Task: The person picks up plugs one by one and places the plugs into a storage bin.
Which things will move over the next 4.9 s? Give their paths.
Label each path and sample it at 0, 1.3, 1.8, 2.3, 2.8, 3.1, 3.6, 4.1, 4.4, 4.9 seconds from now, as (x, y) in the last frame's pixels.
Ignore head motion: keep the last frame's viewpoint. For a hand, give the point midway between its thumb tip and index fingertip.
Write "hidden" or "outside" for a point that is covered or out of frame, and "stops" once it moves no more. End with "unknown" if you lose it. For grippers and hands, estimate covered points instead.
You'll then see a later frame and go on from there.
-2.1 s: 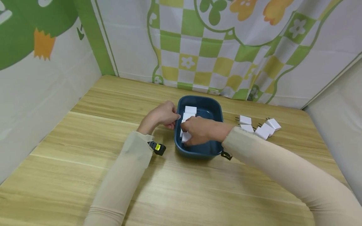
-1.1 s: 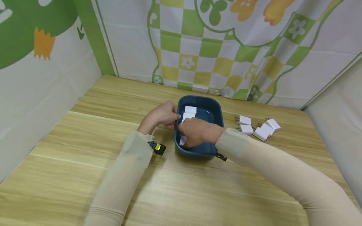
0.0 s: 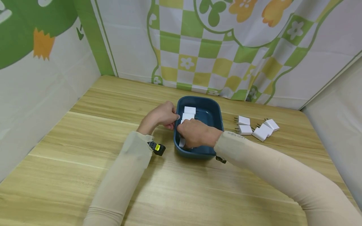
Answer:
white plug: (245, 130) (245, 130) (245, 130) (245, 130) (246, 129) (246, 129) (245, 129) (245, 130) (244, 127) (234, 116)
right hand: (179, 142) (188, 134) (212, 122) (230, 122) (236, 126) (236, 128) (234, 130) (234, 131) (234, 127) (224, 117)

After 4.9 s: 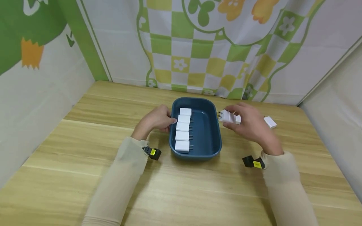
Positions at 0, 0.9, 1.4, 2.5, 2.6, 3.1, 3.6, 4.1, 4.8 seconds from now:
white plug: (228, 117) (205, 141) (204, 144) stops
right hand: (218, 118) (196, 142) (195, 146) (196, 148) (196, 148) (193, 145) (207, 120) (228, 112) (230, 117)

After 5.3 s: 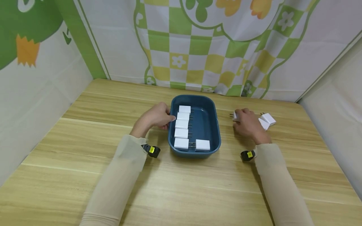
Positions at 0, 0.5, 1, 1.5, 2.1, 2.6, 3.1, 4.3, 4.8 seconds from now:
white plug: (236, 116) (236, 117) (236, 118) (235, 118) (234, 112) (227, 107) (219, 111) (203, 127) (200, 130)
right hand: (229, 117) (229, 118) (229, 118) (229, 118) (226, 112) (220, 107) (211, 110) (195, 127) (193, 130)

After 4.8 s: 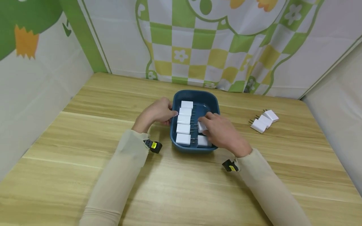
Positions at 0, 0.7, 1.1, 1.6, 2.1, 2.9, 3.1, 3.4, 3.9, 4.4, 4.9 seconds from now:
right hand: (195, 126) (196, 128) (196, 128) (195, 128) (197, 128) (197, 127) (195, 124) (200, 120) (220, 111) (233, 110) (244, 117)

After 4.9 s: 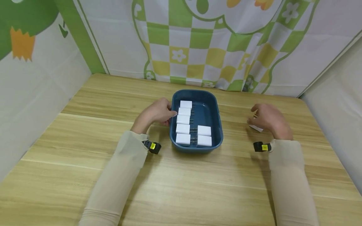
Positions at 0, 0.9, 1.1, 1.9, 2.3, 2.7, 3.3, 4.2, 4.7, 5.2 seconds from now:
white plug: (256, 127) (257, 124) (256, 124) (254, 125) (253, 124) (249, 116) (244, 111) (235, 108) (229, 111) (220, 114)
right hand: (243, 116) (246, 122) (246, 122) (245, 127) (244, 126) (239, 117) (233, 111) (225, 108) (218, 110) (211, 113)

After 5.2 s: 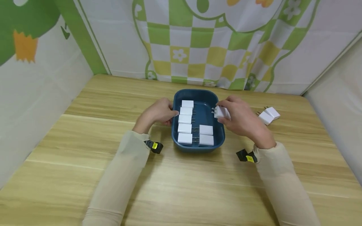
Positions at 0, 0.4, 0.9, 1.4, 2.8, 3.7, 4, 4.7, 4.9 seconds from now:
white plug: (221, 113) (215, 111) (207, 112) (205, 115) (203, 119) stops
right hand: (212, 112) (206, 112) (198, 113) (198, 117) (197, 121) (195, 120) (196, 121) (196, 118) (197, 117)

